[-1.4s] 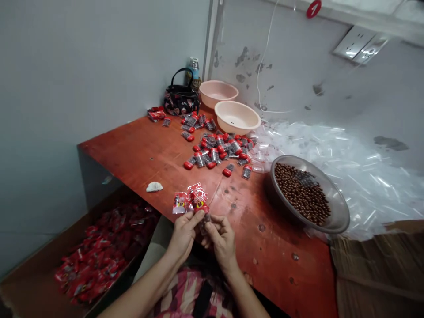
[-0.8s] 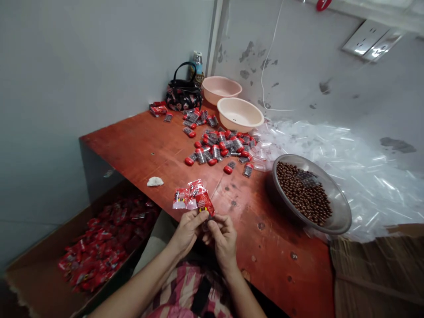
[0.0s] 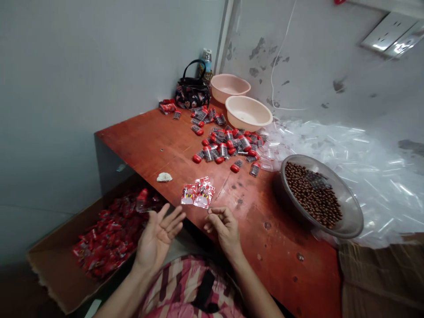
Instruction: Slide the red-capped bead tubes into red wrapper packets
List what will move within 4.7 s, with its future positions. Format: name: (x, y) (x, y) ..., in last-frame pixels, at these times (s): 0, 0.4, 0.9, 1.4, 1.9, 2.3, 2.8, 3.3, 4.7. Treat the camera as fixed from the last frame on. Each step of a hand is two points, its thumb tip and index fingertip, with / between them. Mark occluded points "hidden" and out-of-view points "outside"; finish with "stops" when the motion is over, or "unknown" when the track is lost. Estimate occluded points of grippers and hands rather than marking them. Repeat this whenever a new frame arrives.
red wrapper packet: (203, 196) (203, 196) (210, 195) (205, 200) (196, 189) (205, 190) (212, 191) (214, 194) (214, 195)
red-capped bead tube: (237, 166) (237, 166) (237, 166) (236, 166) (218, 201) (216, 206) stops
left hand: (164, 212)/(174, 204) (206, 199)/(210, 191) (207, 202)/(207, 192) (206, 199)/(205, 203) (196, 189)/(195, 188) (205, 190)/(204, 190) (213, 195)/(213, 193) (219, 203)/(218, 208) (216, 203)/(216, 211)
right hand: (211, 214)/(212, 213) (219, 212)/(216, 214) (218, 195)/(220, 187) (242, 167)/(235, 161) (224, 204)/(219, 203) (220, 213)/(216, 209) (219, 213)/(216, 209) (221, 212)/(217, 210) (221, 214)/(217, 215)

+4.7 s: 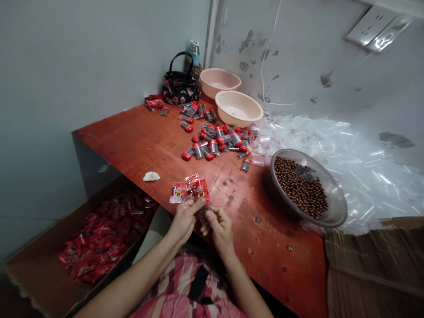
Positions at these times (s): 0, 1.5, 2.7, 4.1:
red wrapper packet: (201, 193) (199, 197) (201, 197) (190, 196)
red-capped bead tube: (204, 206) (201, 207) (204, 206) (194, 203)
right hand: (209, 212)/(206, 213) (206, 219)/(206, 217) (207, 220)/(208, 216) (200, 219)/(198, 206)

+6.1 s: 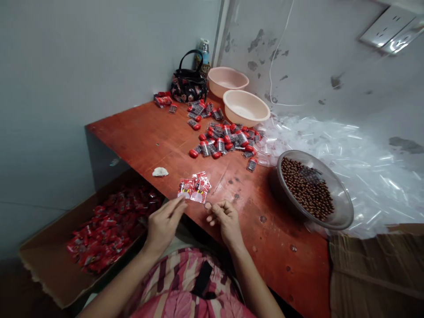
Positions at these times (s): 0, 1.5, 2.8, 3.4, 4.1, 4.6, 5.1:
red wrapper packet: (199, 192) (215, 192) (213, 186) (214, 185) (211, 185) stops
red-capped bead tube: (252, 163) (250, 167) (223, 205) (221, 199) (215, 201) (213, 201) (211, 201)
left hand: (185, 206)/(185, 195) (214, 193)/(214, 199) (216, 193)/(216, 190) (219, 196)/(218, 200) (215, 195)/(214, 199) (209, 192)/(214, 195) (210, 195)/(212, 199)
right hand: (215, 205)/(214, 209) (241, 167)/(243, 168) (219, 209)/(219, 204) (219, 206)/(219, 204) (217, 206)/(217, 202) (215, 209)/(216, 203) (214, 210)/(216, 207)

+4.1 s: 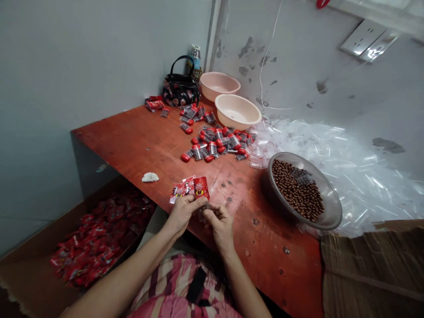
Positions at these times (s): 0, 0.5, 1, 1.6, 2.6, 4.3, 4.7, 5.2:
red wrapper packet: hidden hidden hidden hidden (187, 197) (178, 188) (188, 185) (198, 185)
red-capped bead tube: hidden hidden hidden hidden hidden (217, 168) (201, 203) (206, 204)
right hand: (207, 211)/(208, 207) (205, 214)/(207, 208) (204, 215)/(207, 212) (205, 217)/(208, 215) (207, 205)/(207, 211) (212, 173)/(213, 173) (199, 210)/(200, 206) (201, 210)/(204, 206)

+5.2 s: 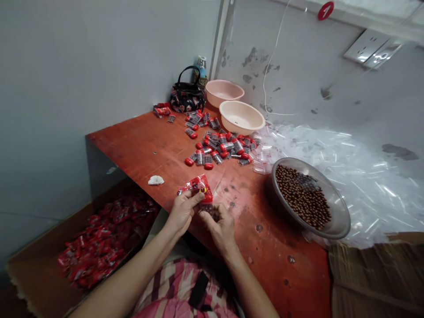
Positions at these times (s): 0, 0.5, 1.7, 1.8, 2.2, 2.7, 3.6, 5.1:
red wrapper packet: (202, 189) (202, 189) (200, 188) (199, 189) (200, 194) (196, 196) hidden hidden
red-capped bead tube: (209, 208) (206, 203) (205, 203) (204, 204) (202, 209) (199, 206) hidden hidden
left hand: (204, 194)/(204, 193) (207, 200)/(207, 204) (202, 199)/(203, 204) (202, 201)/(203, 204) (200, 206)/(205, 216) (199, 206)/(201, 210) (196, 202)/(200, 193) (191, 198)/(190, 203)
right hand: (205, 213)/(207, 210) (205, 212)/(207, 211) (203, 209)/(205, 208) (203, 210)/(204, 209) (204, 212)/(205, 215) (204, 211)/(206, 211) (207, 205)/(206, 211) (211, 163)/(204, 158)

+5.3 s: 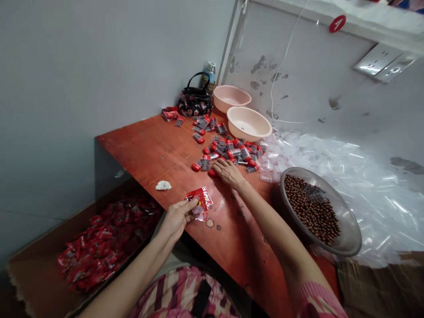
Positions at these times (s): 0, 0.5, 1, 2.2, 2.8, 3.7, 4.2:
red wrapper packet: (197, 201) (197, 196) (211, 199) (217, 201) (213, 199) (215, 201) (212, 202)
red-capped bead tube: (213, 170) (212, 216) (216, 217) (218, 215) (215, 218) stops
left hand: (198, 201)/(198, 205) (197, 194)/(196, 195) (211, 201)/(212, 201) (219, 214)/(219, 220) (211, 209)/(213, 215) (209, 214)/(211, 211) (210, 210)/(212, 217)
right hand: (219, 171)/(212, 168) (213, 224)/(210, 216) (217, 226)/(214, 222) (219, 222)/(217, 218) (218, 227)/(216, 226) (221, 227)/(221, 228) (217, 228)/(216, 228)

